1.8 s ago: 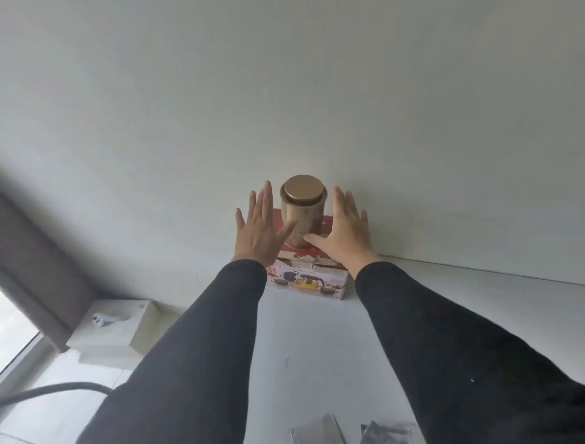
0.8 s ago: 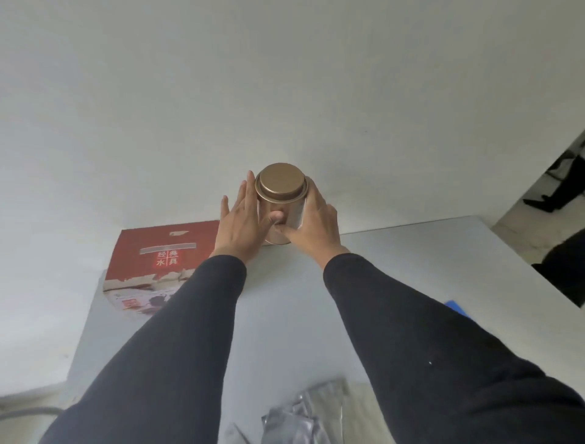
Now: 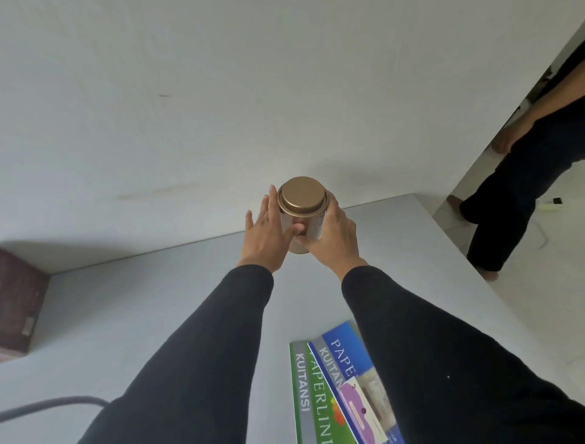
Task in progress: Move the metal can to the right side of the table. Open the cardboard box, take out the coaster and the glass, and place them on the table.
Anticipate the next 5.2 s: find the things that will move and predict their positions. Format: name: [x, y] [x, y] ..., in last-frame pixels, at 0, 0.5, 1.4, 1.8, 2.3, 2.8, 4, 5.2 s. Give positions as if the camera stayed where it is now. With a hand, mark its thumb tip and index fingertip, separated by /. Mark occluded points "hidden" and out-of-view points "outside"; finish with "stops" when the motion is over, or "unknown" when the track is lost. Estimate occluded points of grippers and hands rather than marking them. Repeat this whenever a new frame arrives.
bronze metal can: [302, 212] [305, 213] [308, 212] [296, 223] stops
red cardboard box: [18, 304] [18, 304] [18, 304] [18, 304] [18, 304] outside outside outside
left hand: [300, 221]/[269, 185] [308, 219]/[279, 192] [282, 228]/[250, 196] [108, 267]/[45, 224] outside outside outside outside
right hand: [293, 230]/[322, 190] [303, 229]/[323, 194] [297, 240]/[338, 206] [162, 264]/[218, 211] outside outside outside outside

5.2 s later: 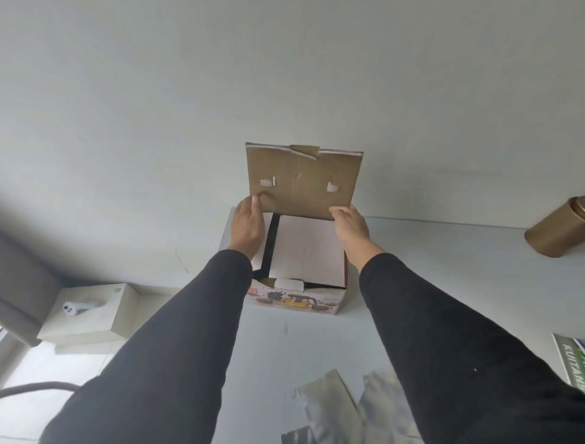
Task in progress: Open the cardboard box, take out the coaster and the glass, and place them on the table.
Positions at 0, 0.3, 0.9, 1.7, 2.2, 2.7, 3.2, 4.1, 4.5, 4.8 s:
round wooden coaster stack: hidden hidden hidden [318, 257] [316, 250] [317, 249] [315, 249] [489, 246] [497, 245] [486, 243]
round wooden coaster stack: hidden hidden hidden hidden hidden [285, 280] [284, 275] [418, 233] [439, 242] [437, 239]
left hand: [252, 196]/[260, 192] [265, 200]/[263, 191] [246, 225]/[243, 202] [259, 260]/[249, 256] [272, 268]/[277, 267] [277, 274]/[290, 264] [270, 271]/[275, 264] [400, 231]/[392, 231] [429, 241]/[421, 244] [426, 239]/[419, 242]
right hand: [338, 209]/[330, 212] [338, 205]/[328, 205] [267, 267]/[264, 266] [343, 275]/[354, 272] [302, 277]/[317, 223] [308, 276]/[319, 226] [306, 277]/[320, 226] [470, 272]/[498, 224] [487, 263]/[507, 228] [478, 258]/[494, 227]

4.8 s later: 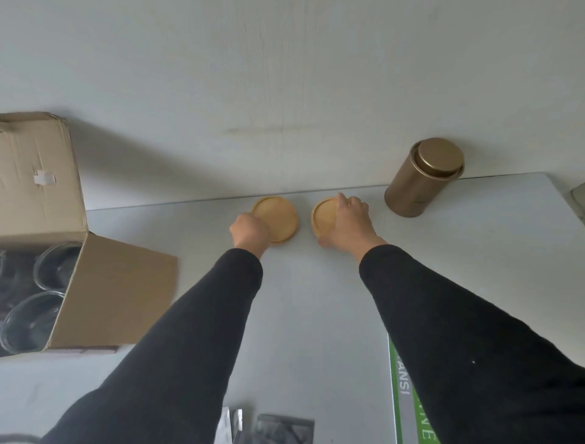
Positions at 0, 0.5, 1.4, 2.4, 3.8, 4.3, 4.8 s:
glass cup with black handle: [32, 323] [32, 323] [32, 323] [32, 323] [278, 273] [343, 269] [350, 257]
left hand: [254, 224]/[254, 227] [299, 232]/[251, 198] [279, 235]/[228, 196] outside [193, 296]/[199, 250] [282, 313]/[255, 275] [282, 313]/[255, 269]
right hand: [319, 238]/[341, 193] [312, 232]/[335, 190] [305, 222]/[332, 175] outside/[49, 299] [238, 289]/[295, 260] [312, 276]/[357, 267] [319, 265]/[365, 253]

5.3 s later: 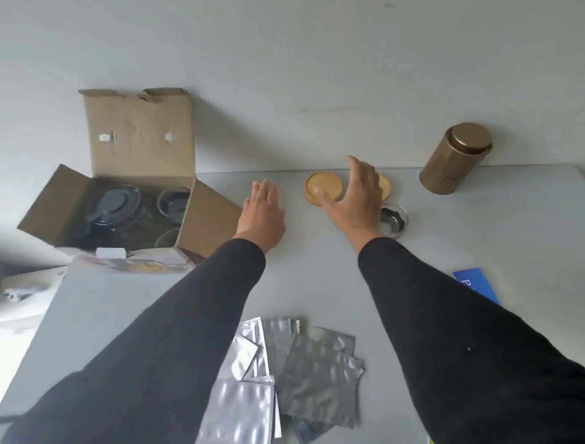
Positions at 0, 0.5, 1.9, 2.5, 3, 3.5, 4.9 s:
glass cup with black handle: [174, 203] [174, 203] [315, 216] [322, 217] [323, 222] stops
glass cup with black handle: [167, 239] [167, 239] [167, 239] [167, 239] [167, 239] [167, 239] [276, 222]
left hand: [280, 206]/[270, 180] [137, 204]/[123, 177] [281, 249]/[269, 218] [291, 263]/[273, 224] [249, 201]/[248, 180] [118, 206]/[106, 178] [225, 207]/[217, 177]
right hand: [317, 188]/[349, 160] [156, 212]/[180, 182] [292, 226]/[330, 203] [303, 228]/[336, 207] [281, 181]/[298, 163] [133, 225]/[152, 213] [255, 230]/[290, 203]

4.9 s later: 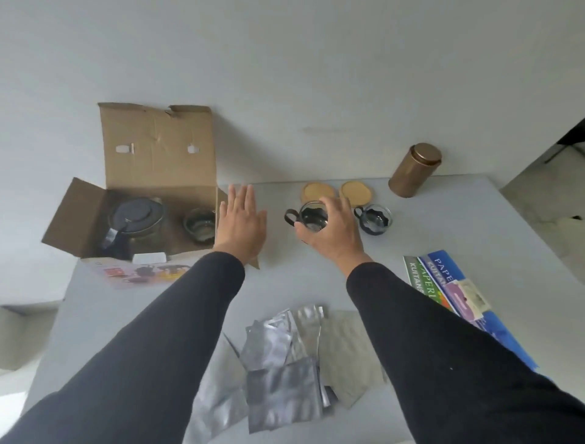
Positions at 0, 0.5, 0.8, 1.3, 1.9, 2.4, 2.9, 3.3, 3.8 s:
glass cup with black handle: [313, 217] [380, 245] stops
glass cup with black handle: [200, 225] [200, 225] [200, 225] [200, 225] [200, 225] [192, 211] [182, 196] [294, 201] [337, 249]
left hand: [261, 208]/[247, 183] [326, 272]/[297, 241] [324, 274]/[296, 244] [322, 267]/[298, 240] [179, 208]/[160, 183] [147, 210]/[128, 191] [147, 208]/[128, 191] [246, 199]/[231, 175] [307, 277]/[286, 250]
right hand: [294, 225]/[316, 203] [359, 258]/[387, 232] [362, 257]/[390, 233] [368, 238]/[394, 214] [210, 204]/[217, 182] [196, 222]/[205, 201] [170, 212]/[195, 181] [275, 214]/[304, 193] [321, 259]/[346, 241]

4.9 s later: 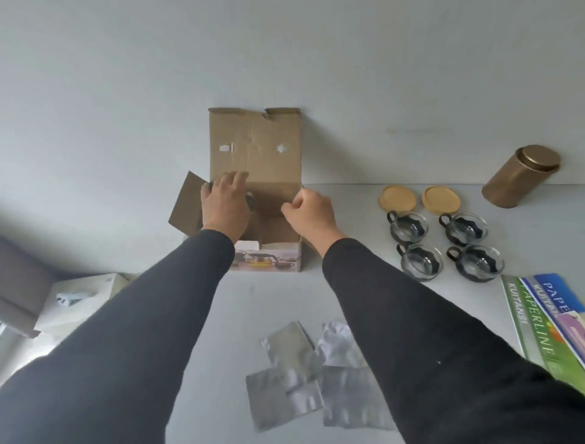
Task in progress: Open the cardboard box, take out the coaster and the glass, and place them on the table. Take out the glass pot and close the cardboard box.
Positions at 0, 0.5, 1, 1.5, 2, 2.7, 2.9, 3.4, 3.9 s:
red cardboard box: [253, 226] [240, 224] [240, 225] [242, 226] [243, 225] [247, 221] stops
glass pot with black lid: [247, 202] [220, 210] [219, 207] [225, 205] [229, 192] [322, 154] [348, 180] [363, 207] [365, 206]
left hand: [235, 196]/[244, 173] [177, 222]/[185, 203] [178, 216]/[186, 202] [176, 218]/[185, 206] [181, 212]/[190, 200] [264, 240]/[267, 238] [268, 251]/[281, 240] [272, 242]/[272, 246] [279, 226]/[265, 242]
right hand: [287, 206]/[293, 211] [196, 227]/[215, 234] [202, 230]/[215, 232] [204, 218]/[220, 218] [215, 198]/[227, 204] [334, 170]/[322, 179] [355, 195]/[346, 203] [366, 223]/[360, 226] [373, 217]/[379, 228]

